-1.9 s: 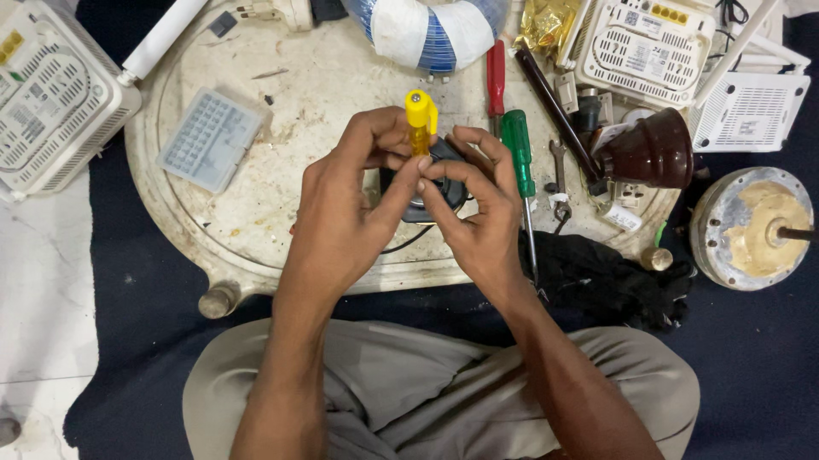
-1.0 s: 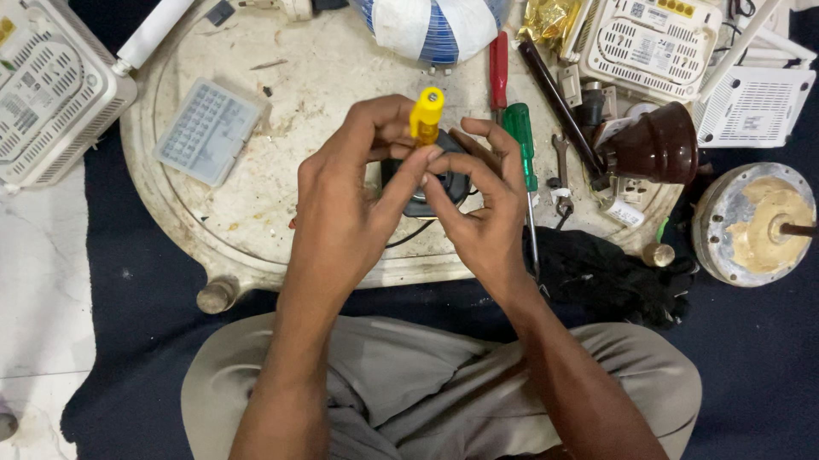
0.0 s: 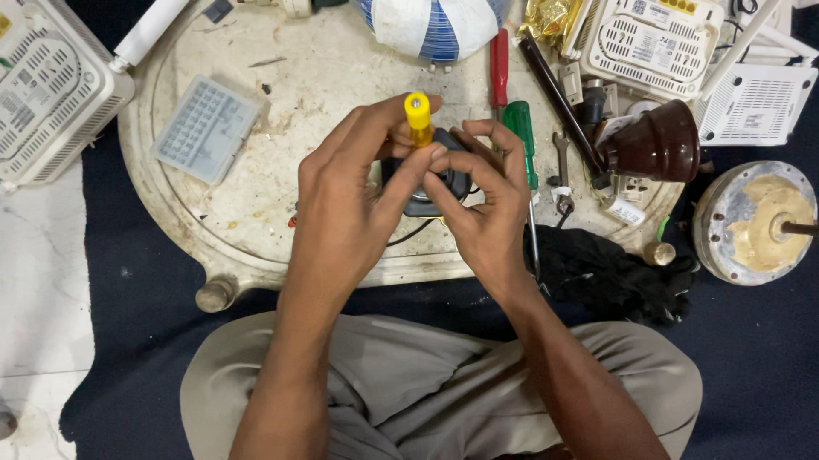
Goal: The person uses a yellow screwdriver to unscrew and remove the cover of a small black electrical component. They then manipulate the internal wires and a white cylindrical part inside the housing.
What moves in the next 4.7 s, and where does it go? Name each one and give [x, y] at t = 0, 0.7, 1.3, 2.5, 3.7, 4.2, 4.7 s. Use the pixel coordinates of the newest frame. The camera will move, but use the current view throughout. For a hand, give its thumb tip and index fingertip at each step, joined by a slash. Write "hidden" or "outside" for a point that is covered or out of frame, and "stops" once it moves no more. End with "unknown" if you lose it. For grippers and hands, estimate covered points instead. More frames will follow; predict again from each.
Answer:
yellow screwdriver: [420, 128] [413, 121] [421, 126] [439, 141] [301, 93] [385, 161] [376, 154]
black vented cover: [430, 176] [434, 174] [431, 173] [427, 175] [427, 171] [424, 159] [422, 159]
small motor with white capacitor: [426, 215] [444, 210] [429, 212] [437, 213] [432, 208] stops
left hand: [439, 150]/[428, 97] [427, 149]/[405, 106] [429, 150]/[417, 101] [448, 162]/[432, 118] [353, 107]/[348, 81] [418, 159]/[399, 140] [404, 153]/[395, 128]
right hand: [426, 179]/[435, 163] [421, 191]/[433, 157] [429, 180]/[434, 160] [428, 178]/[449, 154] [402, 203]/[450, 139] [400, 206]/[444, 118] [400, 206]/[446, 119]

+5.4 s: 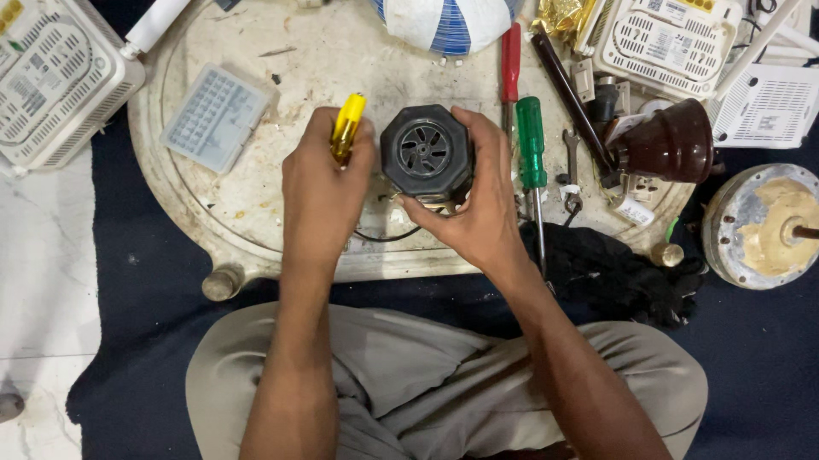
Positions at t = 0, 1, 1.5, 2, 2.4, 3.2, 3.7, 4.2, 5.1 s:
yellow screwdriver: [343, 143] [389, 140] [299, 129] [293, 141] [268, 147] [227, 158] [284, 169] [291, 172] [379, 213]
black vented cover: [425, 151] [426, 152] [382, 120] [362, 123] [305, 133] [290, 138] [299, 108] stops
small motor with white capacitor: [430, 201] [449, 201] [439, 169] [433, 163] [429, 163] [432, 164] [449, 148] [454, 153] [457, 148]
left hand: [364, 127]/[350, 141] [459, 196]/[391, 115] [377, 127]/[329, 116] [326, 114]/[322, 124] [264, 121]/[288, 142] [263, 135]/[233, 155] [305, 167]/[311, 162] [304, 179]/[296, 177] [378, 230]/[380, 220]
right hand: [409, 203]/[463, 110] [421, 198]/[467, 110] [411, 205]/[460, 109] [408, 200]/[457, 112] [411, 202]/[457, 119] [411, 202]/[461, 121] [417, 181]/[476, 110] [430, 190]/[484, 120] [436, 172]/[495, 110]

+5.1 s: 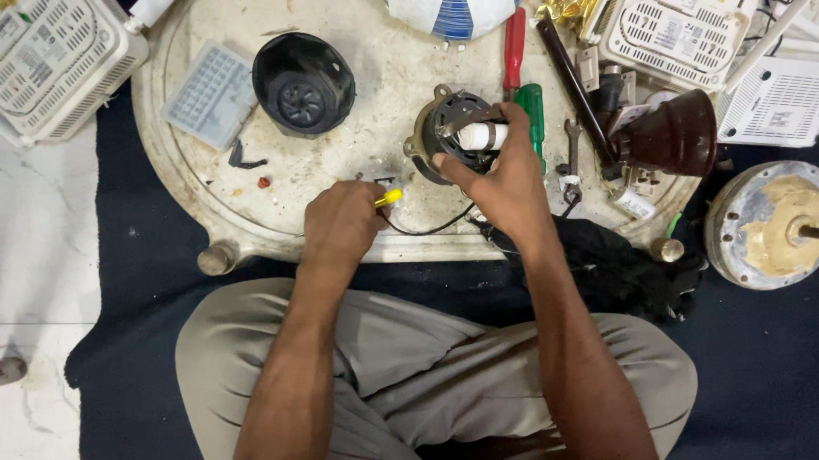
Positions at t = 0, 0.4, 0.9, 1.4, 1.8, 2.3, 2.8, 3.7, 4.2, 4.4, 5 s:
yellow screwdriver: [381, 201] [359, 203] [352, 190] [360, 170] [276, 165] [230, 148] [383, 161] [352, 151] [354, 163] [338, 162] [316, 183]
left hand: [380, 218]/[382, 208] [358, 227]/[355, 216] [350, 211]/[350, 200] [349, 190]/[348, 186] [261, 169]/[257, 172] [254, 162]/[244, 151] [386, 171]/[382, 152] [363, 167]/[352, 158] [372, 178]/[364, 168] [349, 176]/[337, 162] [332, 205]/[308, 197]
right hand: [439, 160]/[501, 100] [433, 159]/[492, 97] [430, 167]/[489, 98] [432, 168]/[482, 80] [425, 171]/[483, 90] [425, 168]/[478, 88] [441, 157]/[497, 87] stops

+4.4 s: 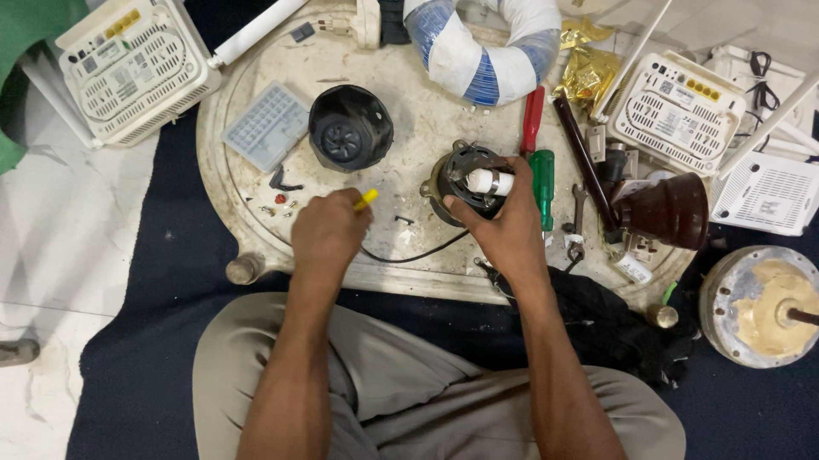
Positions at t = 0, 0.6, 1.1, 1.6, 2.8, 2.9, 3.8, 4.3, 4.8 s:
yellow screwdriver: [362, 202] [341, 218] [379, 200] [345, 199] [374, 158] [379, 164] [383, 194] stops
small motor with white capacitor: [472, 184] [472, 184] [474, 185] [478, 185] [473, 193] [474, 193] [465, 198] [461, 204] [456, 204]
left hand: [370, 214]/[361, 202] [351, 238]/[331, 229] [386, 211]/[377, 200] [337, 211]/[335, 208] [378, 167]/[372, 147] [383, 175]/[376, 153] [459, 216]/[458, 169] [441, 201]/[445, 181] [389, 216]/[382, 196]
right hand: [448, 200]/[499, 156] [449, 201]/[503, 157] [448, 207]/[513, 158] [453, 204]/[513, 161] [444, 219]/[505, 170] [445, 218]/[507, 168] [450, 234]/[487, 163] [473, 227]/[480, 185] [473, 225]/[485, 190]

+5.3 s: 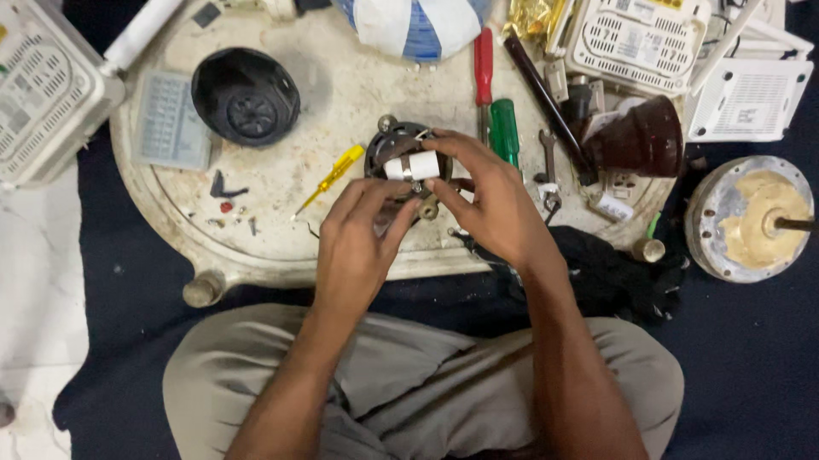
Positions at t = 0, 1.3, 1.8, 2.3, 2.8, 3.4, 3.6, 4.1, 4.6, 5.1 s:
small motor with white capacitor: [409, 165] [419, 164] [431, 171] [426, 170] [425, 172] [423, 174] [424, 173] stops
left hand: [417, 206]/[410, 187] [414, 188]/[403, 176] [422, 197]/[416, 182] [413, 194]/[407, 178] [413, 198]/[404, 181] [411, 196]/[402, 181] [410, 195]/[405, 178] [413, 193]/[406, 175] [411, 189]/[402, 174] [407, 189]/[405, 169]
right hand: [433, 185]/[431, 142] [418, 194]/[441, 133] [419, 198]/[458, 134] [415, 199]/[434, 128] [414, 204]/[435, 137] [411, 202]/[434, 132] [411, 202]/[433, 132] [413, 199]/[441, 128] stops

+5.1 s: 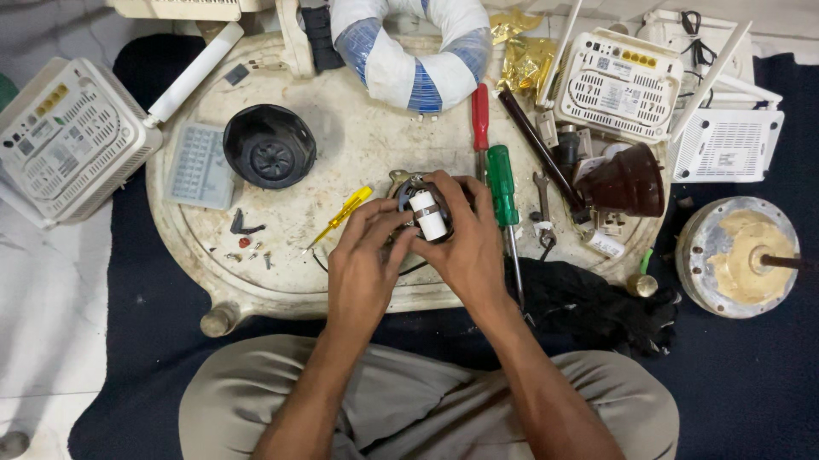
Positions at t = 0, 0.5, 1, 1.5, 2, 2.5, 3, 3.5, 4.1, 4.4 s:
left hand: [407, 230]/[404, 213] [407, 231]/[402, 216] [411, 232]/[405, 213] [407, 232]/[401, 213] [404, 233]/[404, 211] [399, 230]/[401, 214] [398, 228]/[403, 212] [395, 225]/[402, 212] [394, 227]/[399, 212] [390, 233]/[403, 213]

